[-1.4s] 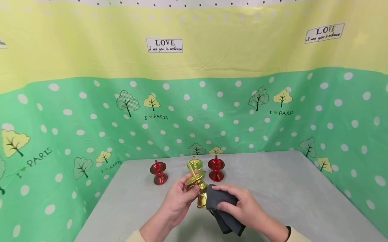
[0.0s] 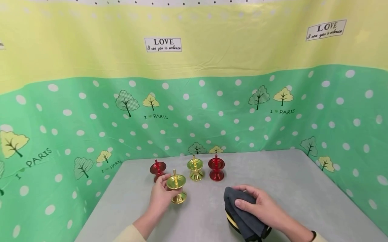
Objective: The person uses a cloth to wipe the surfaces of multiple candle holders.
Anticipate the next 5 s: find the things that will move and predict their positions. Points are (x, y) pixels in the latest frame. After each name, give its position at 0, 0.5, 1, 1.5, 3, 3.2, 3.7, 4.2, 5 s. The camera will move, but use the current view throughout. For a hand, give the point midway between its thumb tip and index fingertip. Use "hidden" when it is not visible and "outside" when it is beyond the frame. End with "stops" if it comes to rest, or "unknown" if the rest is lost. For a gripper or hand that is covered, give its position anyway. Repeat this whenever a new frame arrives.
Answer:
gold candle holder: (177, 188) (176, 182) (177, 180) (176, 179) (176, 175) (177, 174) (179, 172) (177, 171) (176, 170)
dark grey and yellow cloth: (246, 214) (254, 212) (255, 212) (255, 212) (254, 212) (254, 212) (256, 212) stops
left hand: (173, 184) (172, 179) (173, 177) (171, 176) (170, 173) (171, 172) (171, 172) (171, 169) (178, 173)
right hand: (232, 195) (242, 192) (243, 193) (242, 193) (242, 193) (242, 193) (244, 193) stops

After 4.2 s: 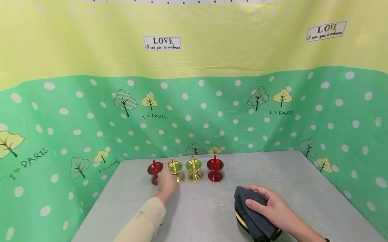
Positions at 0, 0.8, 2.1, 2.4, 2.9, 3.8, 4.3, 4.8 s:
gold candle holder: (194, 169) (194, 169) (194, 169) (195, 169) (196, 171) (195, 190) (198, 191) (202, 200)
dark grey and yellow cloth: (256, 214) (256, 211) (257, 214) (257, 214) (257, 213) (254, 209) (229, 192) (222, 211)
left hand: (170, 170) (177, 174) (192, 164) (192, 164) (192, 165) (195, 184) (202, 194) (208, 204)
right hand: (244, 195) (245, 192) (246, 195) (245, 195) (246, 194) (243, 189) (223, 193) (211, 213)

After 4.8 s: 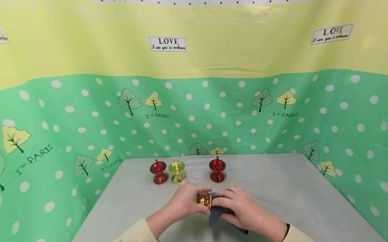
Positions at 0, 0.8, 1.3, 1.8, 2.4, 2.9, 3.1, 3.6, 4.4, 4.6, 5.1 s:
gold candle holder: (204, 200) (207, 201) (182, 184) (208, 193) (208, 201) (209, 199) stops
dark grey and yellow cloth: (224, 211) (227, 208) (224, 200) (221, 191) (224, 203) (221, 202) stops
left hand: (210, 204) (211, 202) (188, 182) (206, 183) (210, 194) (211, 203) (210, 203) (213, 202) (208, 202) (212, 205) (209, 202)
right hand: (213, 214) (215, 204) unknown

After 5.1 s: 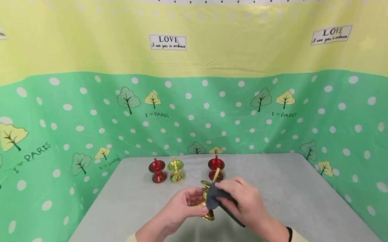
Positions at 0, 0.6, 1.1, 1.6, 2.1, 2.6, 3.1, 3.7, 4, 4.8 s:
gold candle holder: (208, 197) (208, 194) (208, 192) (207, 194) (205, 195) (206, 201) (202, 184) (207, 182) (206, 180) (206, 178)
dark grey and yellow cloth: (221, 200) (226, 198) (227, 195) (223, 201) (223, 204) (221, 206) (229, 199) (226, 197) (223, 195) (227, 194)
left hand: (209, 201) (208, 199) (205, 198) (205, 199) (209, 204) (210, 205) (204, 188) (205, 184) (210, 186) (201, 179)
right hand: (214, 193) (217, 190) (218, 187) (216, 196) (214, 199) (213, 201) (222, 185) (217, 181) (215, 181) (217, 176)

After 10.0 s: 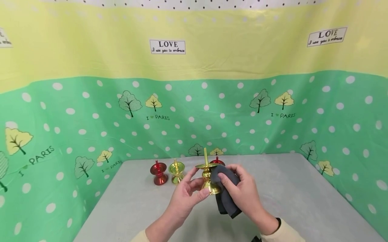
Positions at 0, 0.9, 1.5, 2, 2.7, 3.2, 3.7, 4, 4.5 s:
dark grey and yellow cloth: (227, 190) (226, 192) (227, 190) (219, 192) (224, 196) (220, 193) (225, 194) (227, 194) (223, 193)
left hand: (201, 177) (203, 180) (201, 176) (210, 183) (204, 181) stops
right hand: (219, 173) (217, 177) (219, 173) (212, 182) (216, 181) (212, 185) (214, 180) (216, 179) (215, 182)

